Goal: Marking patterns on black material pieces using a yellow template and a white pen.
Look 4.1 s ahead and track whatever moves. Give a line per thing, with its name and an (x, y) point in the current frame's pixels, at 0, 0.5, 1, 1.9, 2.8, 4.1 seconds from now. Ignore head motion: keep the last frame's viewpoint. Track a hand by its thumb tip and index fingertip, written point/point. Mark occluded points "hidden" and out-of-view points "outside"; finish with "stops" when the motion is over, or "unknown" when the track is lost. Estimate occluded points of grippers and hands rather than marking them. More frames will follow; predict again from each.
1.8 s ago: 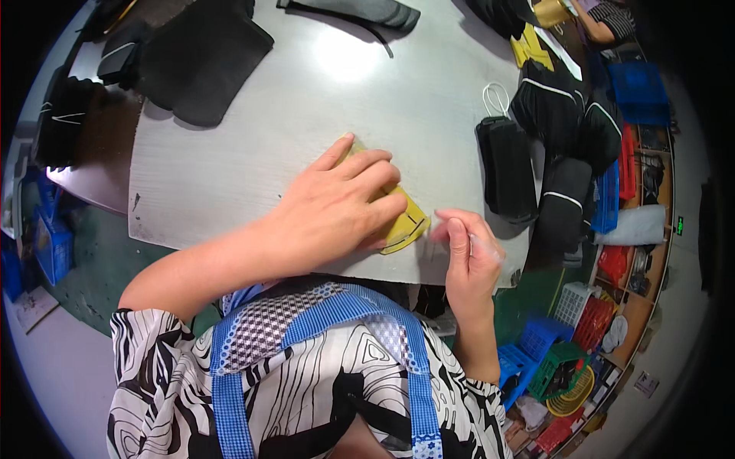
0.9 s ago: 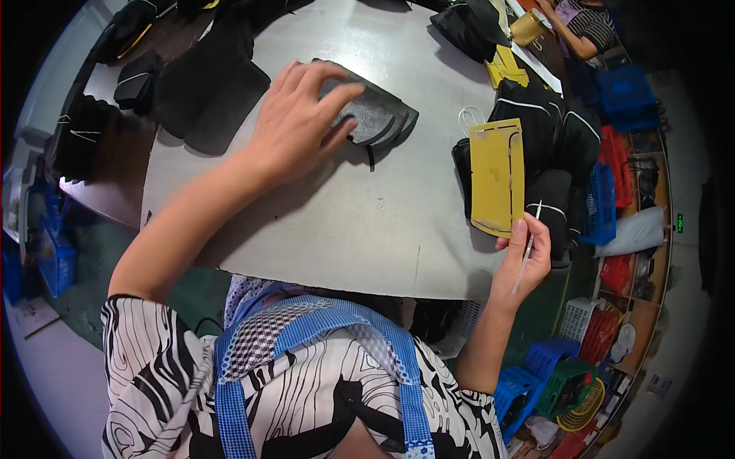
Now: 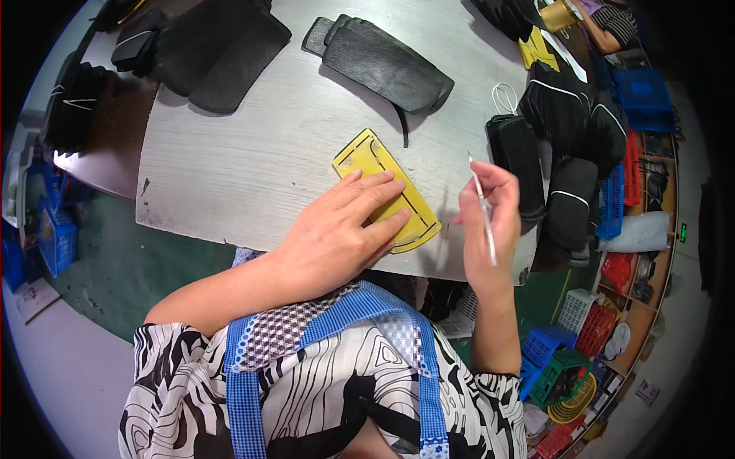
yellow template: (387, 190) (385, 186) (388, 191) (467, 192) (389, 185) (521, 177)
white pen: (483, 211) (409, 130) (451, 271) (524, 252) (415, 122) (552, 234)
black leather piece: (386, 65) (386, 65) (386, 65) (392, 188) hidden (490, 168)
black leather piece: hidden hidden hidden (397, 62) (397, 62) (391, 86)
left hand: (388, 243)/(406, 214) (385, 245)/(391, 229) (380, 239)/(404, 214) (349, 248)/(378, 200) (380, 236)/(389, 218) (344, 164)/(368, 99)
right hand: (461, 188)/(464, 178) (392, 132)/(393, 134) (416, 246)/(421, 246) (506, 225)/(503, 220) (383, 123)/(385, 130) (550, 210)/(550, 207)

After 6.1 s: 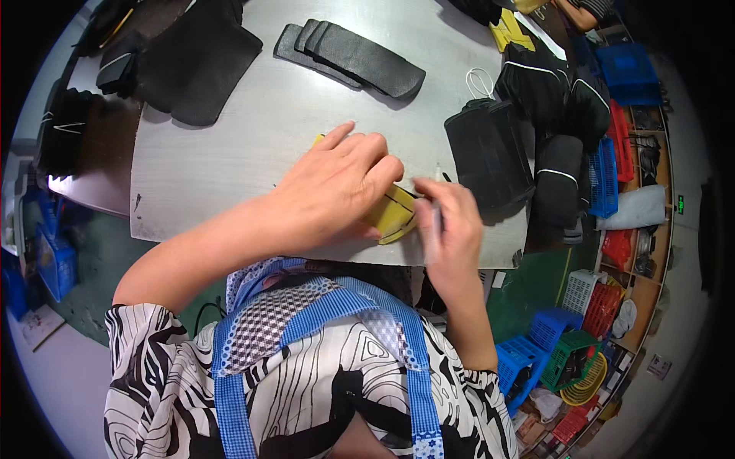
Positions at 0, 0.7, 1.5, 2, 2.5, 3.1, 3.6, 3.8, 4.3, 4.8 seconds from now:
yellow template: (379, 201) (384, 196) (381, 195) (379, 191) (388, 200) (510, 159) (371, 183) (369, 182) (370, 180) (367, 176)
white pen: (438, 218) (450, 239) (425, 126) (438, 262) (461, 235) (536, 233) (439, 225) (470, 200) (383, 117) (414, 243)
black leather piece: (370, 60) (372, 146) hidden hidden hidden (526, 155) (479, 150) stops
black leather piece: hidden (357, 56) (357, 56) (357, 56) (357, 56) (368, 137) hidden hidden hidden hidden
left hand: (368, 225)/(387, 183) (371, 245)/(396, 214) (373, 240)/(380, 222) (369, 235)/(390, 214) (373, 226)/(381, 210) (342, 234)/(364, 171) (368, 231)/(388, 202) (369, 229)/(385, 202) (369, 224)/(371, 206) (359, 218)/(380, 195)
right hand: (427, 198)/(427, 194) (428, 220)/(428, 215) (390, 127)/(388, 130) (398, 252)/(403, 251) (431, 228)/(426, 230) (523, 203)/(522, 200) (418, 208)/(427, 188) (443, 170)/(443, 156) (367, 112)/(369, 121) (382, 235)/(385, 232)

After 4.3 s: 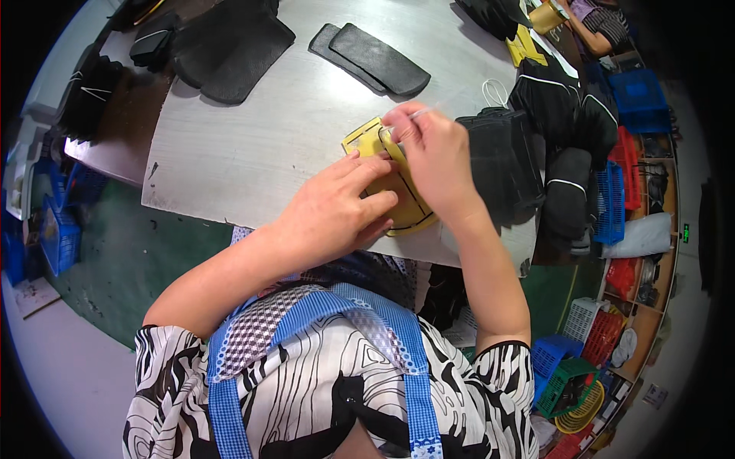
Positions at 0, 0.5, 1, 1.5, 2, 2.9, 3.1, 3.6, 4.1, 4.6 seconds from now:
yellow template: (390, 178) (387, 173) (402, 189) (436, 143) (430, 131) (420, 133) (419, 134) (412, 146) (502, 149) (483, 155)
white pen: (408, 118) (429, 243) (448, 224) (501, 189) (488, 168) (484, 176) (485, 183) (483, 200) (539, 207) (527, 223)
black leather piece: hidden hidden hidden (426, 157) (421, 148) (408, 151) (400, 150) (392, 163) (477, 150) (511, 160)
black leather piece: (380, 59) (380, 59) (380, 59) (380, 59) (380, 59) (380, 59) (380, 59) (380, 59) (381, 57) (356, 157)
left hand: (385, 221)/(389, 203) (376, 215)/(399, 193) (392, 173)/(409, 137) (263, 135)/(254, 115) (259, 133)/(255, 120) (248, 135)/(245, 119) (247, 135)/(244, 123) (236, 144)/(234, 132) (388, 104)/(402, 78) (364, 203)/(359, 200)
right hand: (393, 112)/(393, 122) (398, 232)/(401, 230) (415, 184)/(425, 171) (462, 169)/(467, 155) (456, 156)/(462, 142) (448, 157)/(456, 145) (446, 160)/(455, 148) (443, 170)/(455, 158) (532, 178)/(532, 176) (513, 195)/(505, 186)

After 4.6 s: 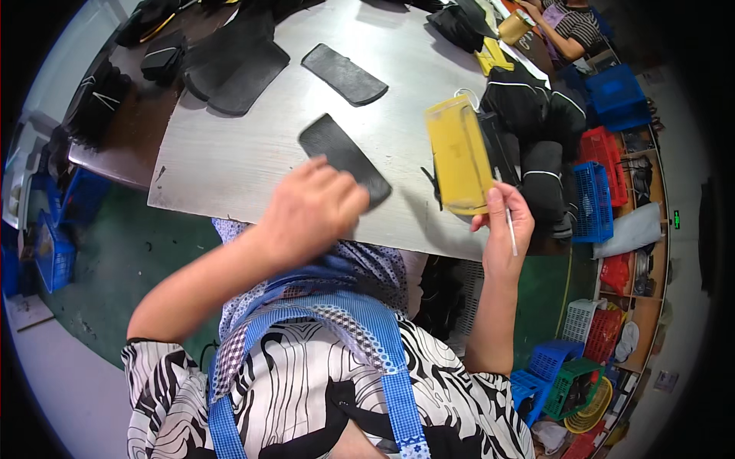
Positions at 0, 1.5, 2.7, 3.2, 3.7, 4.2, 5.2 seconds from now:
yellow template: (459, 156) (349, 182) (414, 185) (353, 187) (355, 187) (353, 184) (398, 142)
white pen: (506, 213) (421, 181) (485, 221) (441, 189) (379, 126) (413, 244) (450, 200)
black leather piece: (345, 161) hidden (471, 152) (471, 152) (471, 152) (471, 152) hidden
black leather piece: (345, 75) (345, 75) (352, 181) (357, 161) hidden hidden (478, 159)
left hand: (353, 205)/(348, 202) (347, 232)/(359, 206) (329, 252)/(346, 205) (356, 229)/(369, 202) (354, 234)/(356, 215) (351, 228)/(367, 200) (306, 152)/(317, 65)
right hand: (491, 189)/(483, 182) (386, 184)/(387, 190) (459, 204)/(457, 197) (421, 167)/(419, 159) (355, 128)/(357, 135) (377, 231)/(379, 230) (416, 180)/(416, 173)

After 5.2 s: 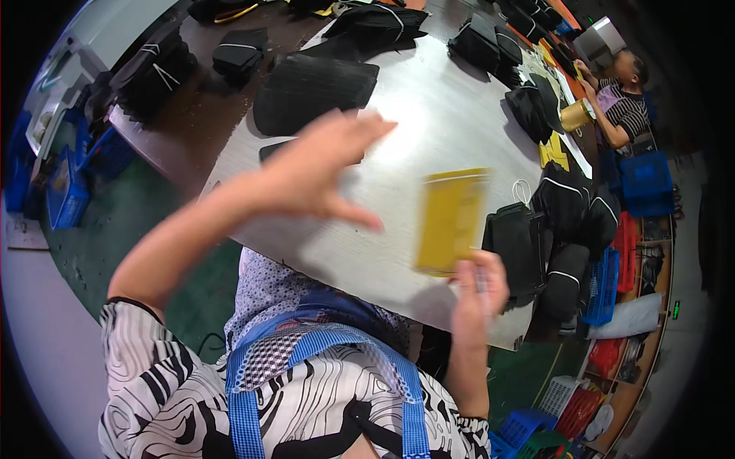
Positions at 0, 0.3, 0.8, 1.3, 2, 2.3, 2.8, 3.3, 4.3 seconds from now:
yellow template: (451, 221) (389, 248) (431, 217) (359, 233) (358, 229) (357, 230) (362, 230) (400, 197) (342, 220)
white pen: (482, 287) (464, 289) (498, 281) (440, 262) (391, 193) (460, 259) (428, 289) (462, 259) (390, 182)
black leather piece: (287, 153) (309, 156) (359, 229) (359, 197) hidden hidden hidden (378, 206) (449, 186)
left hand: (366, 210)/(399, 126) (379, 243)/(416, 216) (346, 289)/(363, 258) (367, 271)/(380, 245) (362, 273)/(370, 259) (364, 274)/(371, 252) (364, 271)/(363, 253) (325, 188)/(329, 128) (348, 267)/(364, 241)
right hand: (458, 262)/(459, 254) (431, 271)/(416, 267) (468, 251)/(462, 244) (416, 242)/(423, 226) (365, 192)/(364, 196) (422, 257)/(421, 260) (400, 273)/(401, 272) (435, 225)/(443, 223) (341, 187)/(340, 186)

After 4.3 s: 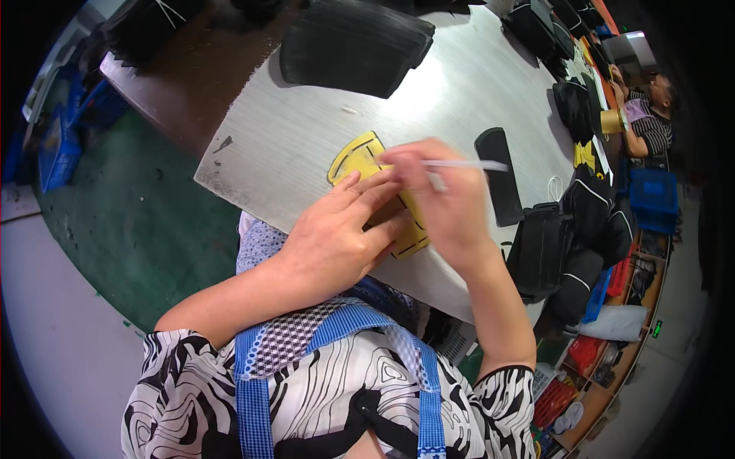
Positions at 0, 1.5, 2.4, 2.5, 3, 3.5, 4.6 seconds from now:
yellow template: (378, 193) (397, 206) (382, 193) (383, 194) (384, 195) (382, 193) (406, 196)
white pen: (450, 164) (443, 243) (454, 244) (474, 229) (417, 115) (490, 253) (470, 264)
black leather piece: (342, 63) (342, 63) (406, 178) (406, 181) hidden hidden (511, 191)
black leather piece: hidden hidden (350, 59) (350, 59) (350, 59) (350, 59) (370, 189)
left hand: (379, 246)/(402, 220) (387, 234)/(410, 194) (395, 245)/(412, 214) (395, 246)/(412, 214) (395, 241)/(408, 222) (387, 245)/(401, 219) (388, 253)/(408, 225)
right hand: (394, 160)/(389, 158) (430, 214)/(437, 203) (430, 221)/(440, 206) (455, 204)/(469, 186) (385, 125)/(387, 127) (444, 232)/(446, 234) (446, 233)/(449, 227)

